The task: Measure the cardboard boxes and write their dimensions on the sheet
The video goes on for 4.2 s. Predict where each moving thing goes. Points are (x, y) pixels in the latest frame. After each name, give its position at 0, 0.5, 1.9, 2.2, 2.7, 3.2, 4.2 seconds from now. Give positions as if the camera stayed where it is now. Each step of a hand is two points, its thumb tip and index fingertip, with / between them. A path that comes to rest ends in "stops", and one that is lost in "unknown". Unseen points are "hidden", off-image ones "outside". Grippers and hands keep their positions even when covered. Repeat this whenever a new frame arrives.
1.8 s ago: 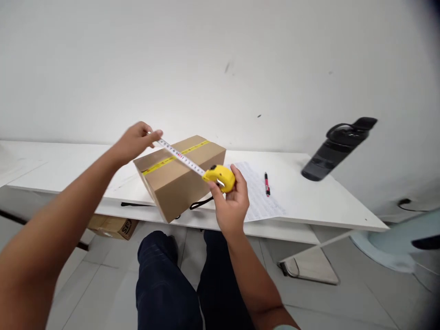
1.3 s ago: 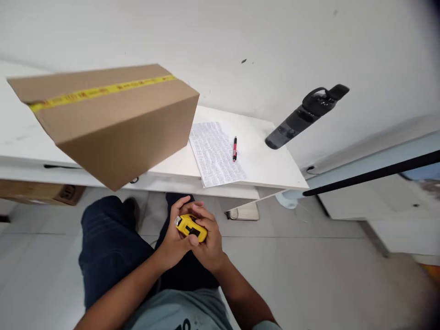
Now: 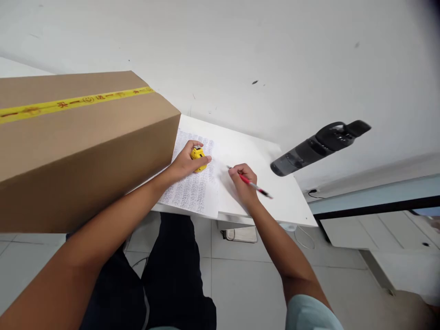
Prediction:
yellow tape measure: (199, 159) (200, 159) (201, 161) (201, 160) (200, 159) (192, 161) outside
red and black pen: (249, 182) (235, 178) (236, 179) (237, 179) (238, 177) (238, 181) (191, 180)
left hand: (210, 157)/(202, 147) (212, 159)/(202, 159) (212, 160)/(203, 160) (212, 160)/(202, 159) (211, 158)/(202, 159) (210, 163)/(196, 163) unknown
right hand: (227, 167)/(227, 173) (212, 171)/(220, 184) (215, 173)/(219, 186) (215, 173)/(218, 185) (217, 173)/(219, 185) (216, 172)/(216, 181) outside

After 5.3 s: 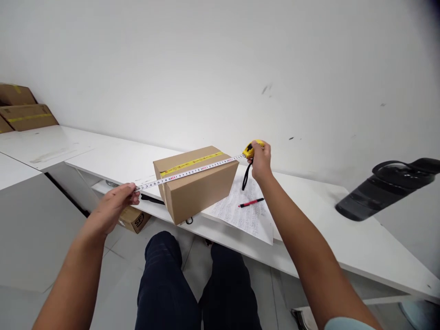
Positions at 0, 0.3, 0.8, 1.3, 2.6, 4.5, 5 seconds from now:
yellow tape measure: (254, 149) (239, 149) (239, 150) (241, 152) (243, 201) (219, 182) (247, 166)
left hand: (137, 183)/(135, 194) (161, 182)/(156, 198) (167, 179)/(162, 194) (168, 180)/(164, 193) (174, 127)/(171, 134) (197, 152)/(193, 157) (187, 135)/(182, 144)
right hand: (251, 138)/(256, 142) (235, 145)/(240, 140) (236, 145)/(240, 143) (237, 145)/(241, 144) (229, 203)/(244, 188) unknown

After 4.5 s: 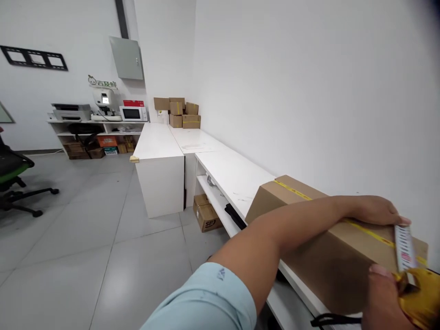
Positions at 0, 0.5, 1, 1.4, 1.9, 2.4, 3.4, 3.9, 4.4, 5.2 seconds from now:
cardboard box with yellow tape: (330, 247) (330, 247) (330, 247) (330, 247) (330, 247) (329, 229) (356, 247) stops
yellow tape measure: (419, 298) outside outside outside outside outside outside outside outside outside
left hand: (378, 212)/(362, 214) (375, 181)/(353, 187) (266, 167)/(262, 170) (260, 264)/(244, 264) (253, 280)/(244, 272) (248, 199)/(249, 197) (285, 322)/outside (261, 197)/(263, 193) (294, 232)/(307, 220) outside

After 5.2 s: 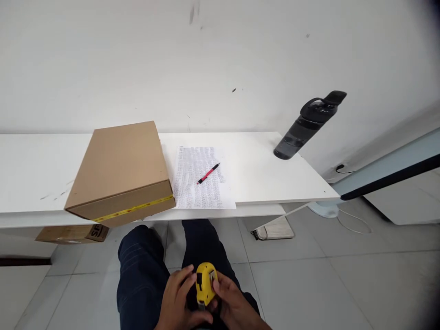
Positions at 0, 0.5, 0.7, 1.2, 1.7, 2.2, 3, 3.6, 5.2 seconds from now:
yellow tape measure: (205, 283) (215, 213) (213, 178) (208, 151) (204, 150) (204, 151) (205, 150) (205, 150) (165, 272)
red and black pen: (208, 173) (208, 173) (204, 169) (240, 148) (223, 156) (223, 160) (227, 161) (230, 161) (200, 181)
left hand: (215, 326)/(198, 273) (232, 229)/(214, 198) (228, 184)/(215, 169) (216, 156)/(207, 146) (213, 156)/(202, 146) (213, 157)/(202, 146) (213, 156)/(203, 146) (213, 156)/(203, 145) (186, 277)/(153, 263)
right hand: (211, 283)/(201, 284) (222, 173)/(214, 163) (213, 169)/(209, 168) (229, 146)/(228, 153) (210, 161)/(218, 171) (210, 165)/(217, 174) (211, 163)/(220, 172) (213, 163)/(220, 173) (199, 174)/(196, 167)

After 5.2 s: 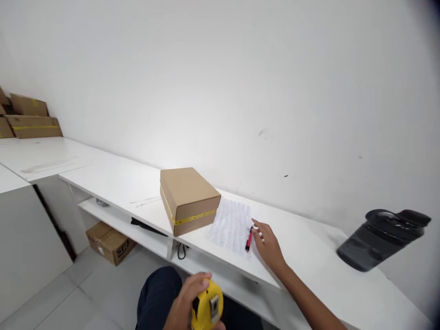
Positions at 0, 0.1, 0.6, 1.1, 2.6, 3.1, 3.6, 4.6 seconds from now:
cardboard box with yellow tape: (188, 200) (188, 200) (188, 200) (188, 200) (188, 200) (188, 200) (180, 195) (192, 209)
yellow tape measure: (207, 306) (201, 301) (209, 267) (235, 184) (238, 280) (231, 327) outside outside
red and black pen: (249, 239) (258, 242) stops
left hand: outside/(205, 284) (211, 311)/(202, 274) (208, 279)/(212, 248) unknown
right hand: (252, 231)/(248, 224) (235, 254)/(225, 237) (202, 262)/(205, 247) (223, 185)/(239, 180) (225, 281)/(235, 265) (231, 317)/(233, 319) (213, 321)/(221, 324) outside

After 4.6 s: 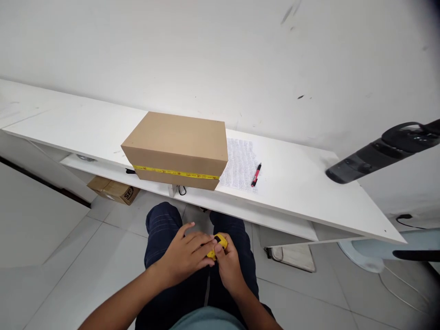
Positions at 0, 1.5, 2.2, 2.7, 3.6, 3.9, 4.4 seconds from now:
cardboard box with yellow tape: (179, 149) (179, 149) (179, 149) (179, 149) (189, 138) (212, 163) (236, 153)
yellow tape measure: (217, 246) (244, 151) (271, 175) (231, 224) (175, 281) (167, 271) (271, 223)
left hand: (217, 263)/(216, 246) (118, 153)/(125, 139) (133, 179)/(137, 181) (207, 257)/(203, 231) (142, 80)/(125, 68) (215, 104)/(202, 108) (244, 275)/(240, 237)
right hand: (215, 244)/(215, 239) (236, 152)/(247, 136) (254, 181)/(295, 155) (231, 223)/(252, 198) outside/(181, 207) outside/(179, 194) (294, 224)/(266, 200)

